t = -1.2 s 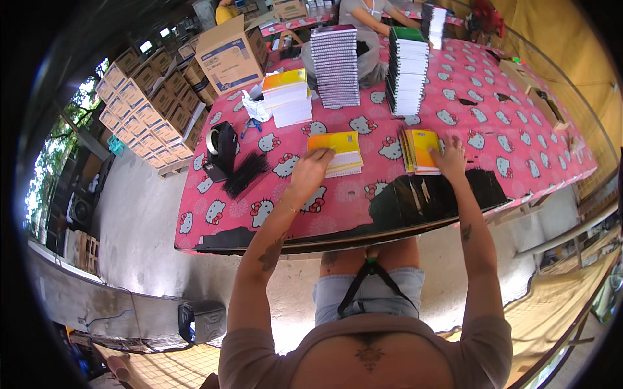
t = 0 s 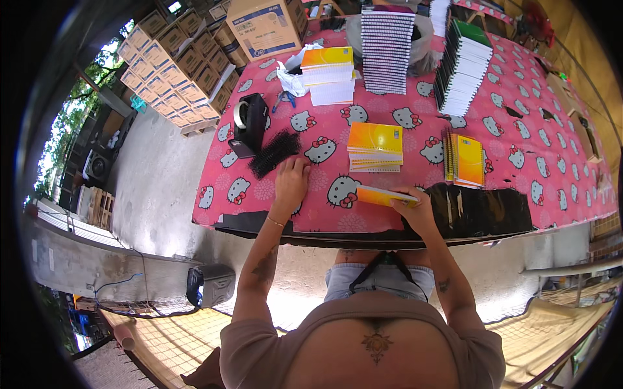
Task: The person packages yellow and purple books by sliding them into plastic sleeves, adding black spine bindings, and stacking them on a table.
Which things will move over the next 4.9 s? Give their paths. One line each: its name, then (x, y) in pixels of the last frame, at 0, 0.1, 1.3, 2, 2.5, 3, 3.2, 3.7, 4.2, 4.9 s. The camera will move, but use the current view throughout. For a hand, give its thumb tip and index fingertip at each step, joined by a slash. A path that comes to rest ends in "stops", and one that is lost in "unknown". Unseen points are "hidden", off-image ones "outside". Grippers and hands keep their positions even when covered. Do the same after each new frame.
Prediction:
black spiral binding coil: (298, 159) (304, 160) (349, 190) hidden hidden hidden (390, 188) (374, 192) (369, 194) (376, 196)
left hand: (307, 168)/(304, 163) (314, 169)/(311, 163) (360, 194)/(360, 184) (379, 200)/(363, 164) (385, 206)/(370, 168) (396, 227)/(386, 189) (397, 229)/(392, 194) (394, 234)/(389, 199) (402, 229)/(397, 192) (397, 208)/(398, 200)
right hand: (391, 203)/(391, 192) (391, 201)/(390, 190) (395, 206)/(392, 195) (392, 203)/(392, 193) (391, 205)/(390, 196) (393, 207)/(391, 193) (396, 206)/(393, 191) (388, 209)/(385, 196) (386, 211)/(383, 197) (412, 205)/(408, 198)

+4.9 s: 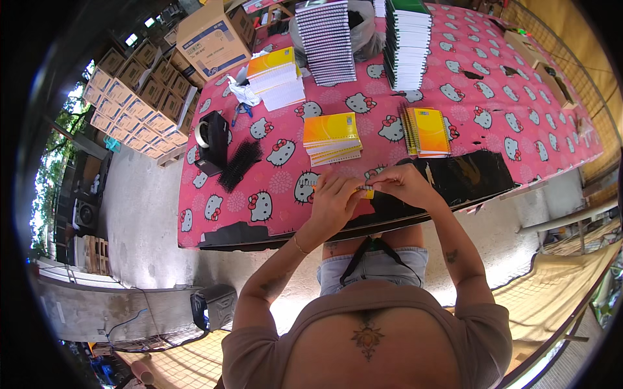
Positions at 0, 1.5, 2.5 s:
yellow notebook: (350, 193) (425, 130) (425, 130)
black spiral binding coil: (339, 186) hidden (410, 131)
yellow notebook: (330, 128) (330, 131) (361, 189)
left hand: (361, 193)/(360, 185) (329, 145)/(330, 139) (303, 175)/(290, 155)
right hand: (378, 187)/(372, 180) (392, 144)/(383, 118) (367, 191)/(368, 184)

